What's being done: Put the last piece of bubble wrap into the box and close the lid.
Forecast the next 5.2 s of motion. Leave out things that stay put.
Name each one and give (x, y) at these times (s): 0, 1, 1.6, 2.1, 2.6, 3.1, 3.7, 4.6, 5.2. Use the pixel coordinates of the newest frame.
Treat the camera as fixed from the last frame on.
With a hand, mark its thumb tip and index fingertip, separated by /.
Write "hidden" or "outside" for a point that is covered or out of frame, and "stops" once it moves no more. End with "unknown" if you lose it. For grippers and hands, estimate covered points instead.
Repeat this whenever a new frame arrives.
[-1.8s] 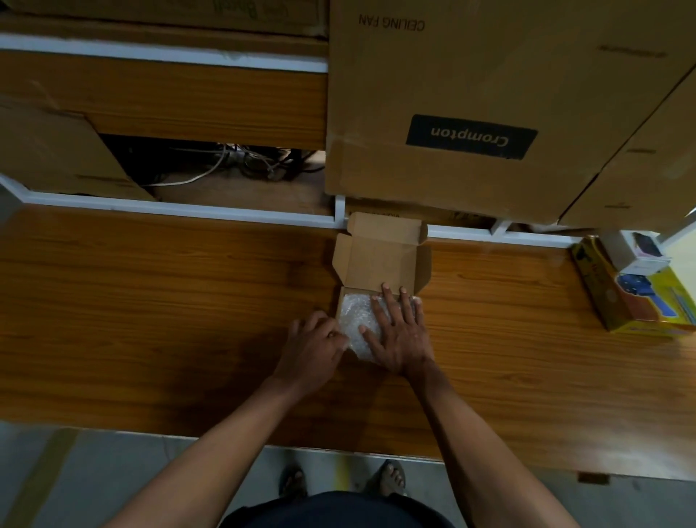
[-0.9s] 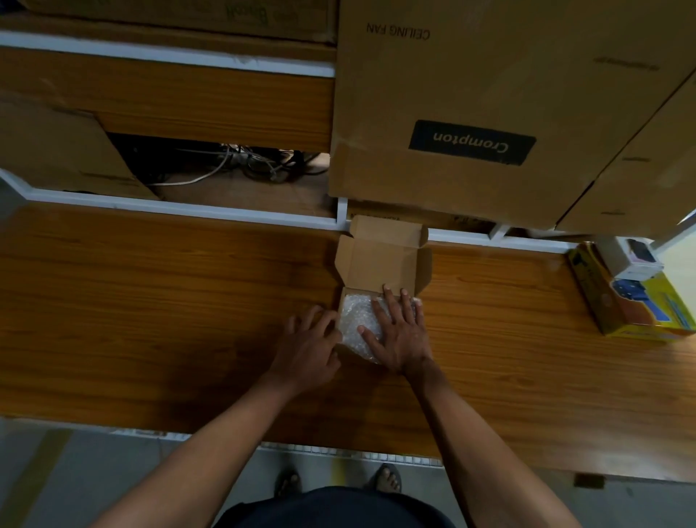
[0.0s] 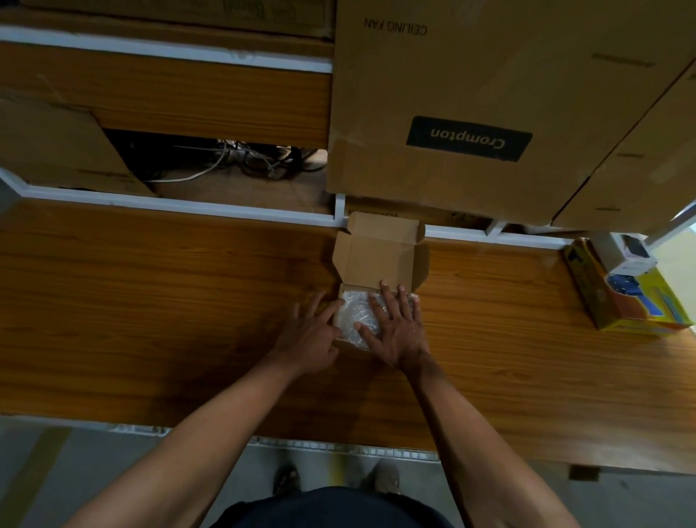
piece of clear bubble wrap: (367, 318) (367, 313) (367, 309) (371, 315) (376, 317) (383, 317) stops
left hand: (336, 349)/(341, 337) (359, 358)/(365, 344) (361, 338)/(367, 331) (363, 311)/(356, 291) (369, 315)/(367, 293) (371, 321)/(369, 298) stops
right hand: (359, 323)/(373, 293) (374, 315)/(375, 293) (373, 317)/(374, 296) (376, 313)/(385, 292) (386, 312)/(390, 293) (390, 346)/(393, 340) (394, 347)/(391, 341) (398, 348)/(396, 349) (387, 349)/(402, 344)

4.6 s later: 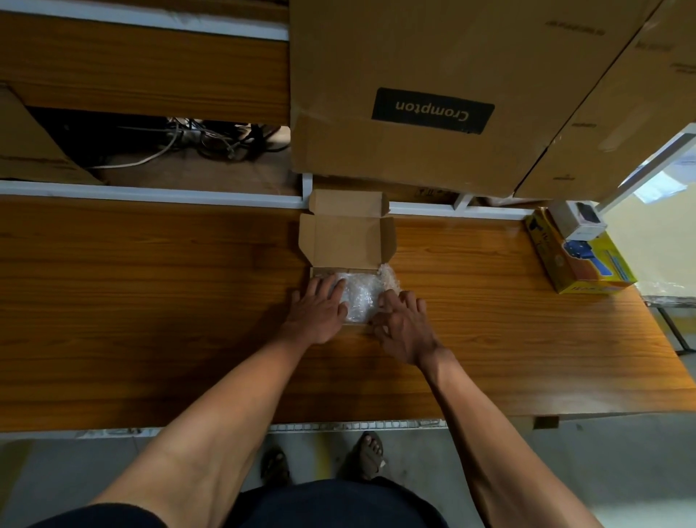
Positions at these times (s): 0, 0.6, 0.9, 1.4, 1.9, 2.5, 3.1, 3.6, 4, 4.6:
right hand: (375, 325)/(373, 327) (364, 327)/(378, 321) (375, 324)/(388, 316) (363, 320)/(380, 306) (359, 301)/(375, 301) (352, 294)/(381, 283) (364, 292)/(389, 279) (359, 289)/(381, 279) (381, 303)/(382, 281) (373, 301)/(381, 288)

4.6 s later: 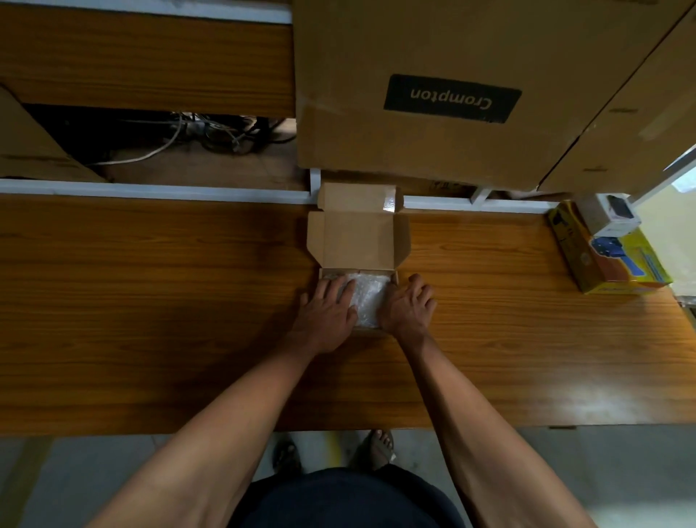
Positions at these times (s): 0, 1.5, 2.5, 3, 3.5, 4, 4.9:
left hand: (355, 305)/(351, 279) (356, 305)/(352, 279) (356, 306)/(352, 280) (355, 306)/(351, 280) (356, 308)/(347, 281) (359, 305)/(339, 275) (349, 327)/(335, 296)
right hand: (384, 304)/(393, 290) (372, 311)/(391, 300) (361, 320)/(389, 326) (371, 315)/(393, 322) (362, 304)/(374, 280) (360, 302)/(379, 283) (370, 323)/(385, 303)

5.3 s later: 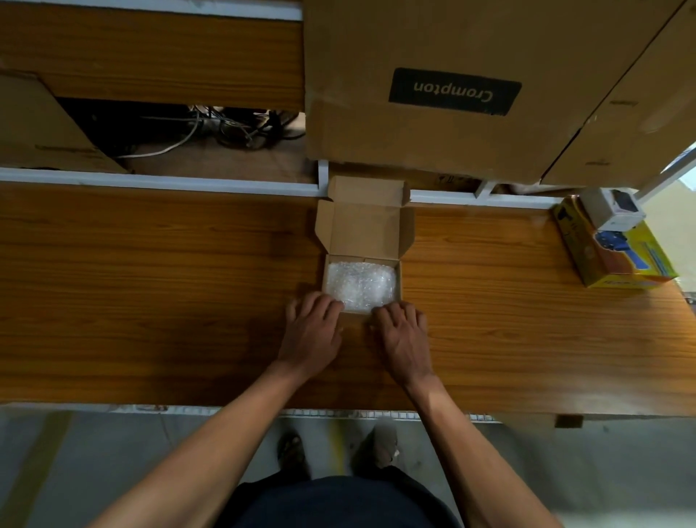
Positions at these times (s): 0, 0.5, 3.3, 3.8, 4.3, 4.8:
small brown cardboard box: (364, 249) (364, 249) (364, 258) (361, 290) (362, 296) (361, 300)
piece of clear bubble wrap: (361, 286) (364, 301) (364, 301) (364, 301) hidden hidden
left hand: (341, 330)/(340, 311) (327, 330)/(338, 314) (305, 224)/(325, 237) (332, 262)/(339, 268) (330, 291)/(321, 288) (328, 301)/(314, 307)
right hand: (375, 327)/(379, 316) (386, 330)/(386, 317) (437, 224)/(406, 234) (399, 275)/(396, 271) (391, 298)/(408, 296) (393, 303)/(406, 313)

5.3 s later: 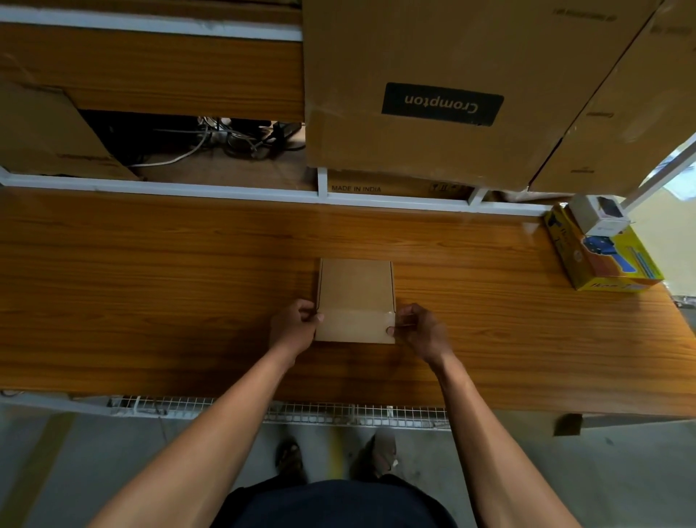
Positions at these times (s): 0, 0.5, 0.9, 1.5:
small brown cardboard box: (356, 299) (356, 291) (358, 279) (360, 250)
left hand: (320, 314)/(313, 303) (321, 321)/(330, 283) (320, 308)/(344, 273) (324, 280)/(350, 244)
right hand: (390, 333)/(397, 320) (384, 328)/(382, 284) (381, 310)/(372, 268) (391, 277)/(377, 238)

